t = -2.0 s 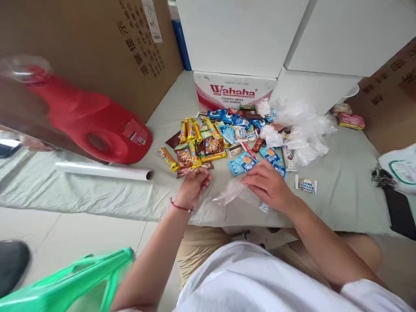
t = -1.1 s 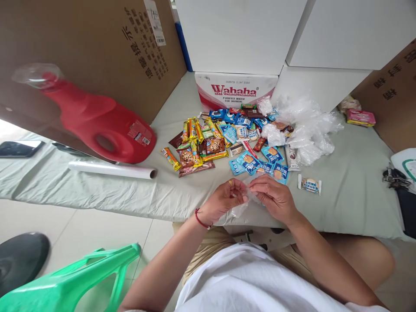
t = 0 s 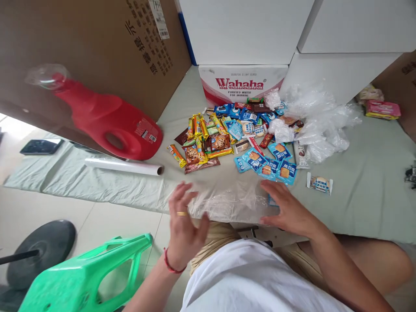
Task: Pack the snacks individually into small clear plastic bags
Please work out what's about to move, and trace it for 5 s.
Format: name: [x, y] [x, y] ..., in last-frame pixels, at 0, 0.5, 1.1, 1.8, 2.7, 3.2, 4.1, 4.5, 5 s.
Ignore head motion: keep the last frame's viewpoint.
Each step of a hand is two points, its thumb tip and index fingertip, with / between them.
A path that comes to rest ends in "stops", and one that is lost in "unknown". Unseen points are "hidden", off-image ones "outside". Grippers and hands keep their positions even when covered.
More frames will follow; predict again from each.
clear plastic wrap sheet: [231, 201] [242, 199] [255, 199] [238, 201] [241, 198] [251, 195] stops
dark brown snack packet: [258, 108] [258, 108] [258, 108] [258, 108] [258, 108] [258, 108] [258, 108] [254, 107] [236, 182]
light blue snack packet: [273, 198] [273, 198] [273, 198] [268, 180] [248, 158] stops
left hand: [209, 211]/[202, 195] [217, 174]/[216, 185] [228, 187]/[235, 181] [218, 206]/[226, 191] [221, 194]/[226, 181] [223, 179]/[226, 165] [226, 177]/[229, 165] stops
right hand: [259, 216]/[258, 187] [272, 186]/[271, 190] [292, 196]/[284, 187] [269, 164]/[262, 158] [270, 149]/[266, 146] [274, 156]/[270, 158] [252, 121]/[254, 120] [256, 115]/[257, 103] [237, 195]/[238, 179]

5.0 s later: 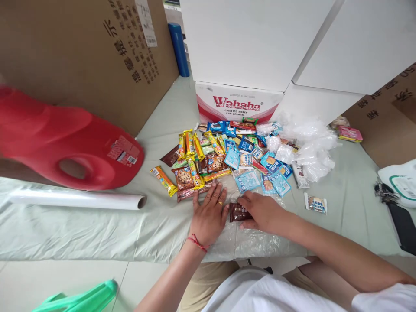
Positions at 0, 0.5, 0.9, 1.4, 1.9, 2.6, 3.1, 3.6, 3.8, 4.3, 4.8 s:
clear plastic wrap sheet: [255, 229] [255, 229] [255, 229] [255, 229] [255, 229] [248, 227] [254, 225] [241, 226] [245, 228] [245, 229] [255, 222]
dark brown snack packet: [171, 156] [168, 157] [208, 136] [239, 207] [243, 205] [246, 206] [246, 206] [246, 206] [246, 206] [246, 206] [250, 206]
left hand: [227, 204]/[228, 189] [227, 205]/[228, 191] [228, 204]/[228, 189] [226, 203]/[228, 186] [221, 203]/[222, 186] [218, 247]/[221, 218] [228, 224]/[231, 194] [218, 238]/[203, 212] [227, 238]/[209, 221] [209, 236]/[206, 232] [248, 211]/[239, 185]
right hand: [241, 225]/[239, 205] [174, 157]/[168, 153] [207, 149]/[198, 131] [244, 219]/[238, 202] [248, 216]/[243, 195] [284, 248]/[274, 247] [268, 222]/[278, 190] [252, 245]/[244, 238] [246, 252]/[243, 250] [268, 209]/[262, 209] [260, 223]/[255, 208]

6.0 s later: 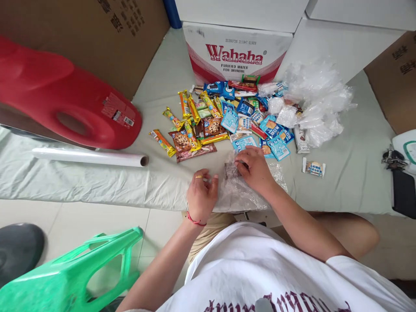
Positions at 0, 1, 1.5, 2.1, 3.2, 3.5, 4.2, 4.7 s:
clear plastic wrap sheet: [244, 186] [247, 183] [247, 180] [240, 180] [234, 169] [250, 167] [248, 164] [233, 161]
dark brown snack packet: [235, 170] [244, 170] [242, 169] [242, 169] [236, 168] [244, 165] [244, 164] [231, 162]
left hand: [215, 177]/[210, 173] [235, 185]/[256, 186] [206, 184]/[221, 171] [210, 181]/[211, 182] [210, 161]/[211, 161] [230, 163]/[234, 162] [243, 172]/[244, 160] [226, 163]/[222, 155]
right hand: [237, 163]/[232, 162] [261, 183]/[259, 175] [272, 143]/[270, 142] [267, 191]/[262, 191] [243, 181]/[230, 175] [240, 185]/[231, 179] [256, 163]/[259, 166] [238, 157]/[235, 159]

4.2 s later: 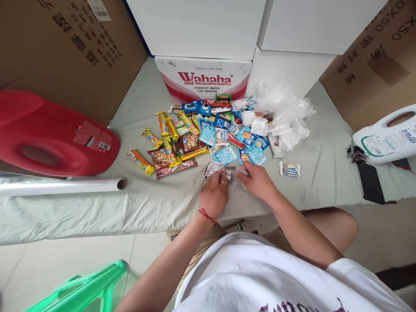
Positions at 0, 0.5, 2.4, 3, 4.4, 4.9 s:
clear plastic wrap sheet: [229, 174] [214, 173] hidden hidden hidden hidden
clear plastic wrap sheet: hidden hidden hidden [286, 133] [228, 178] [226, 186]
dark brown snack packet: [225, 174] [213, 174] hidden hidden hidden hidden
left hand: [225, 182]/[225, 170] [207, 175]/[203, 168] unknown
right hand: [235, 172]/[238, 175] [218, 168]/[216, 171] [325, 139]/[323, 140] [288, 123]/[284, 123] [259, 177]/[259, 180] [240, 181]/[240, 185]

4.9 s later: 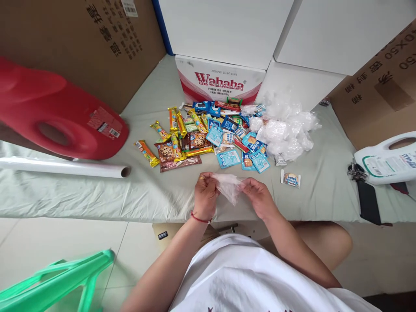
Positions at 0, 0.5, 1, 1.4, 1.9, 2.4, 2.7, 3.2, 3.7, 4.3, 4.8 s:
clear plastic wrap sheet: [228, 186] [247, 188] [252, 192] [248, 187] [240, 195] [242, 200] [234, 199] [229, 202] [230, 199] [231, 193] [226, 189]
left hand: [219, 175]/[214, 177] [215, 175]/[212, 179] [236, 180]/[233, 196] [212, 176]/[217, 184] [201, 182]/[203, 183] [213, 194]/[215, 184] [206, 191]/[210, 188] [206, 178]/[203, 171] [196, 180]/[194, 179] [210, 193]/[220, 194] [239, 210]/[241, 211]
right hand: [242, 183]/[242, 187] [266, 182]/[265, 183] [269, 182]/[268, 185] [285, 184]/[286, 187] [278, 185]/[279, 185] [232, 175]/[226, 166] [219, 172]/[218, 173] [213, 176]/[213, 177] [232, 177]/[232, 177] [277, 188]/[274, 191] [267, 200]/[266, 204]

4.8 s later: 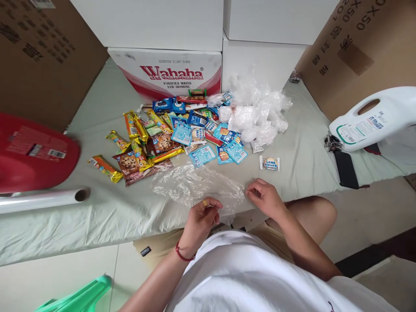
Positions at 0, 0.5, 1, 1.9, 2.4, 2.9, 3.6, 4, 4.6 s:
clear plastic wrap sheet: [202, 189] [222, 189] [219, 187] [221, 185] [214, 181] [204, 189] [199, 186] [196, 185] [189, 173]
left hand: [217, 208]/[221, 208] [213, 181]/[213, 174] [191, 171]/[207, 173] [201, 182]/[204, 174] [199, 181]/[190, 163] [185, 172]/[186, 173] [181, 175]/[183, 175] [169, 177]/[170, 178] [141, 176]/[142, 181]
right hand: [247, 191]/[247, 194] [249, 189]/[249, 192] [254, 173]/[248, 183] [249, 178]/[247, 179] [202, 165]/[203, 160] [202, 188]/[190, 181] [194, 179]/[197, 171] [196, 165]/[200, 166] [222, 155]/[225, 157]

